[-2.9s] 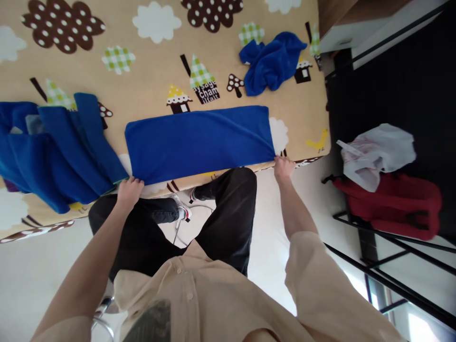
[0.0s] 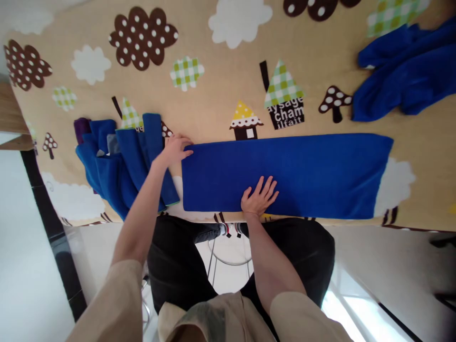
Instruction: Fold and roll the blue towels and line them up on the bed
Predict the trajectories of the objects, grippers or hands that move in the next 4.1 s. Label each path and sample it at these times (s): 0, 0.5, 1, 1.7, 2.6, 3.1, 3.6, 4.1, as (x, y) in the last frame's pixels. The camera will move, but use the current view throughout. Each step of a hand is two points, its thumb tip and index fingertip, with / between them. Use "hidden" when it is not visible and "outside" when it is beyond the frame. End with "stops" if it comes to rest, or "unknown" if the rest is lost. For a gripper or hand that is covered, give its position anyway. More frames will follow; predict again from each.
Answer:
blue towel: (279, 175) (281, 173) (277, 176) (277, 173) (263, 173) stops
left hand: (192, 150)/(191, 144) (188, 145)/(182, 144) (281, 172)/(291, 159) (201, 160)/(192, 146) (200, 201)/(194, 187) unknown
right hand: (250, 188)/(262, 176) (250, 189)/(261, 176) (252, 190)/(261, 178) (251, 188)/(262, 176) (265, 195)/(275, 184) unknown

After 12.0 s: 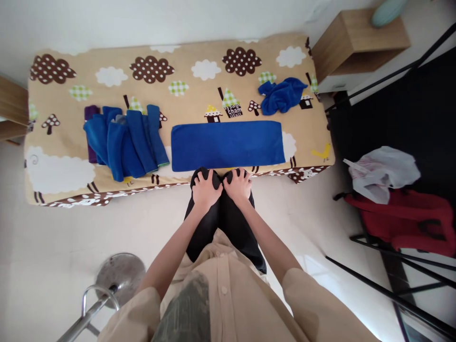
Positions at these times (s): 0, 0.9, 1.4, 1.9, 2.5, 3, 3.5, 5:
blue towel: (227, 145) (227, 145) (222, 140) (225, 100) (211, 113) (205, 88) (208, 135) (210, 148)
left hand: (219, 184)/(211, 170) (232, 170)/(231, 170) (227, 164)/(228, 170) (181, 98)/(180, 109) (135, 56)/(132, 57) (150, 33)/(148, 34) (184, 154)/(181, 153) (189, 126)/(189, 126)

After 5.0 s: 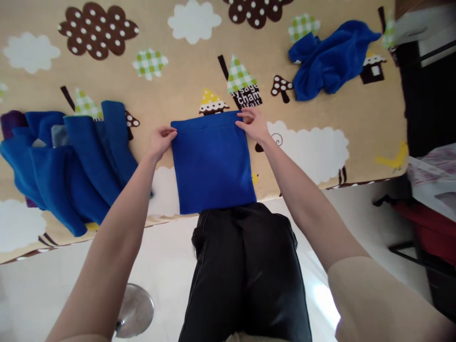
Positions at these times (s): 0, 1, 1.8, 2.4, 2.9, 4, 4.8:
blue towel: (213, 163) (213, 165) (211, 160) (210, 147) (210, 144) (210, 149) (211, 152)
left hand: (176, 132)/(176, 131) (174, 138)/(174, 136) (173, 124)/(171, 122) (175, 112)/(168, 101) (206, 139)/(200, 121) (183, 193)/(180, 196) (186, 195)/(178, 193)
right hand: (231, 123)/(237, 111) (237, 138)/(242, 132) (232, 112)/(236, 110) (225, 93)/(232, 88) (221, 127)/(223, 109) unknown

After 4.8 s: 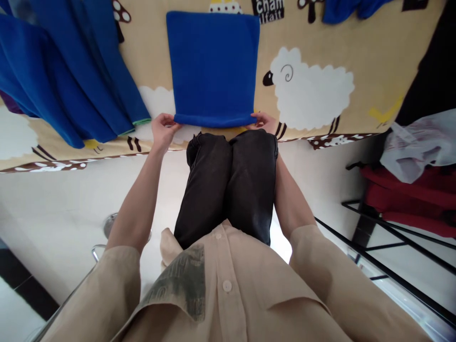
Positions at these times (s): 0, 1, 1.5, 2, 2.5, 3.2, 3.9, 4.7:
blue towel: (214, 71) (214, 79) (213, 86) (214, 85) (214, 85) (214, 91) (214, 97) (214, 98)
left hand: (184, 123)/(175, 120) (184, 110)/(178, 113) (180, 114)/(175, 122) (180, 118)/(176, 124) (188, 132)/(183, 117) (186, 134)/(193, 122) (182, 116)/(178, 119) (183, 122)/(177, 121)
right hand: (245, 123)/(249, 115) (247, 114)/(250, 117) (248, 115)/(251, 118) (249, 116)/(251, 118) (246, 127)/(246, 116) (245, 131)/(238, 121) (249, 112)/(251, 114) (248, 117)/(254, 114)

